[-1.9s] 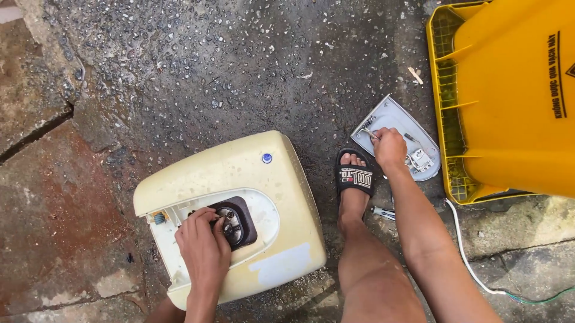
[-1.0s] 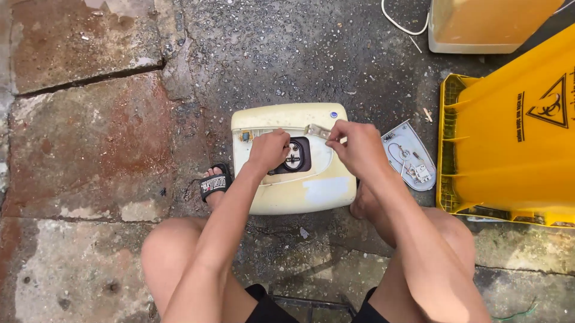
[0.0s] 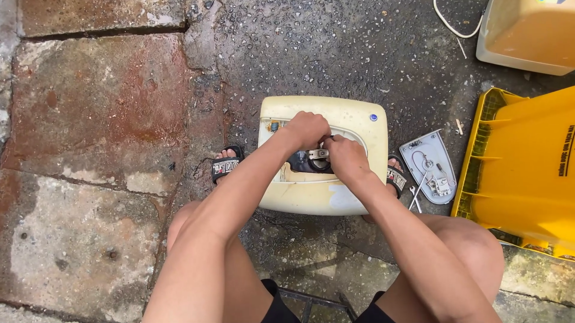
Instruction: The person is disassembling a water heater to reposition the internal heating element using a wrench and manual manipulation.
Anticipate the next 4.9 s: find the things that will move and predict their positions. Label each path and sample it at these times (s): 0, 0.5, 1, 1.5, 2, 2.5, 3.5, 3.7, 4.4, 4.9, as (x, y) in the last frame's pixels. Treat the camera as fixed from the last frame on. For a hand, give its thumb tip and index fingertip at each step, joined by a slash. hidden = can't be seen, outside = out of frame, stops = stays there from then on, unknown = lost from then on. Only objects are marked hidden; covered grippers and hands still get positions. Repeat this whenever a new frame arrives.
right hand: (331, 159)/(330, 150) (336, 156)/(334, 150) (337, 154)/(337, 145) (339, 156)/(337, 152) (345, 158)/(342, 149) (337, 158)/(337, 150) (483, 141)/(483, 137) (452, 156)/(451, 156) (418, 144)/(417, 142) (419, 143)/(419, 143)

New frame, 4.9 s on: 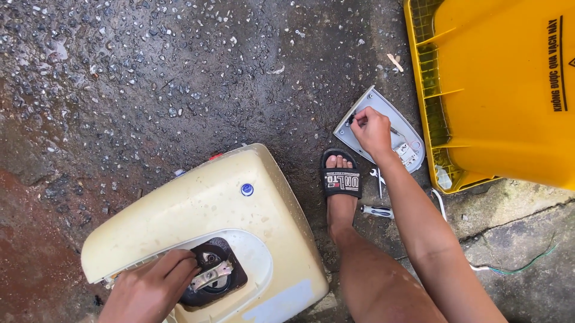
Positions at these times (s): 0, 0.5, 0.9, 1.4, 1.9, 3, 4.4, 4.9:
flat metal clamp bracket: (211, 275) (212, 274) (212, 273) (213, 271) (209, 272) (217, 250) (217, 257) (214, 260)
heating element with black oval flange: (211, 272) (212, 271) (213, 271) (212, 269) (209, 272) (223, 253) (223, 261) (221, 264)
small metal nut: hidden hidden hidden (350, 125) (375, 178) (214, 259) (190, 299) (201, 279)
left hand: (190, 270)/(189, 266) (188, 269)/(190, 266) (184, 269)/(190, 268) (186, 266)/(187, 267) (188, 267)/(186, 270) (202, 238)/(201, 233) (203, 245)/(199, 239) (198, 247)/(199, 242)
right hand: (355, 121)/(355, 121) (353, 122)/(352, 119) (355, 122)/(351, 121) (354, 126)/(351, 126) (378, 183)/(378, 176) (219, 265)/(222, 261) (203, 295)/(197, 296) (213, 278)/(207, 280)

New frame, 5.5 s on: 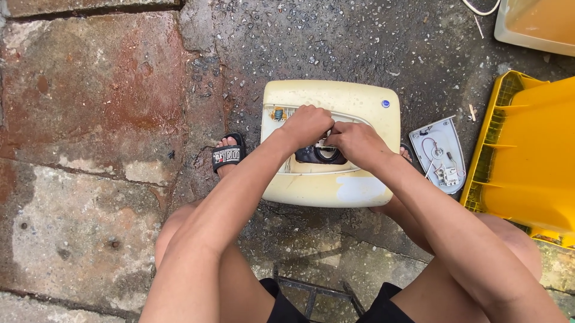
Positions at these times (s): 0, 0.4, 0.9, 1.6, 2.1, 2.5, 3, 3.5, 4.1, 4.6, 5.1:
right hand: (333, 143)/(330, 148) (331, 143)/(332, 148) (334, 142)/(333, 148) (341, 142)/(335, 147) (345, 141)/(335, 145) stops

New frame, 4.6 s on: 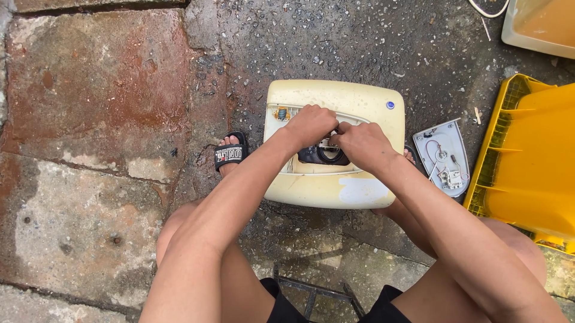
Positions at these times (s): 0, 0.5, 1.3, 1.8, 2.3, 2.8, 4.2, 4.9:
left hand: (327, 132)/(325, 128) (328, 135)/(326, 128) (326, 132)/(326, 129) (326, 132)/(324, 129) (325, 133)/(324, 130) (325, 131)/(324, 129) (317, 124)/(312, 135) (340, 168)/(339, 149)
right hand: (351, 143)/(338, 146) (350, 145)/(336, 149) (344, 141)/(340, 146) (345, 139)/(337, 145) (344, 141)/(336, 147) (344, 140)/(338, 143) (485, 130)/(492, 143) (416, 251)/(416, 247)

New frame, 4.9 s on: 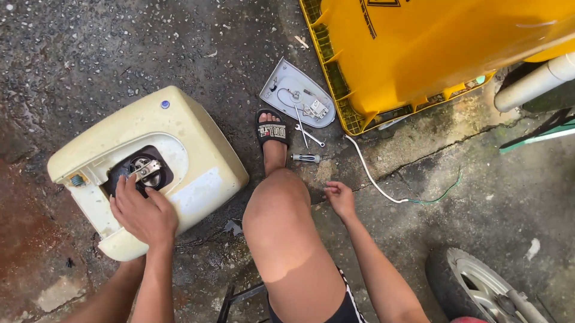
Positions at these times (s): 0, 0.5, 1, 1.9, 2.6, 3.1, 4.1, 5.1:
silver combination wrench: (310, 135) (305, 130) (324, 135) (298, 125) (204, 55) (71, 147) (52, 198) (85, 169)
thin metal rod: (301, 126) (301, 126) (301, 126) (295, 115) (154, 32) (33, 158) (19, 149) (46, 169)
left hand: (148, 191)/(134, 176) (146, 184)/(133, 168) (146, 188)/(136, 172) (146, 187)/(136, 172) (131, 182)/(97, 164) (88, 198)/(91, 183) (73, 192)/(89, 190) (104, 166)/(109, 172)
right hand: (326, 188)/(326, 184) (320, 142)/(314, 133) (320, 152)/(324, 149) (297, 133)/(306, 130) (169, 38)/(171, 62) (46, 146)/(51, 159) (54, 182)/(56, 167) (106, 158)/(93, 159)

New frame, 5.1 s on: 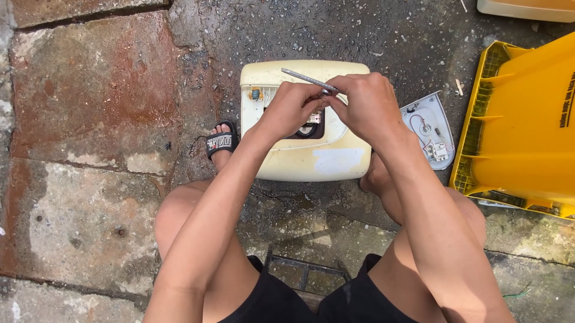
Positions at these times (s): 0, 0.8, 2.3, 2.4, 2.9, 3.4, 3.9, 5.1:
silver combination wrench: (323, 95) (320, 103) (320, 107) stops
thin metal rod: (310, 80) (308, 85) (350, 74) (349, 72) (345, 100) (342, 85) (335, 79) (331, 97)
left hand: (326, 101)/(324, 106) (314, 107)/(316, 111) (311, 110)/(306, 117) (314, 110)/(306, 116) (315, 113)/(312, 118) (313, 107)/(315, 110) (310, 107)/(307, 113) (312, 109)/(311, 114)
right hand: (336, 96)/(330, 91) (332, 105)/(328, 102) (353, 77)/(343, 82) (349, 77)/(341, 84) (350, 99)/(345, 100) (343, 88)/(335, 91) (342, 87)/(324, 92) (339, 96)/(331, 95)

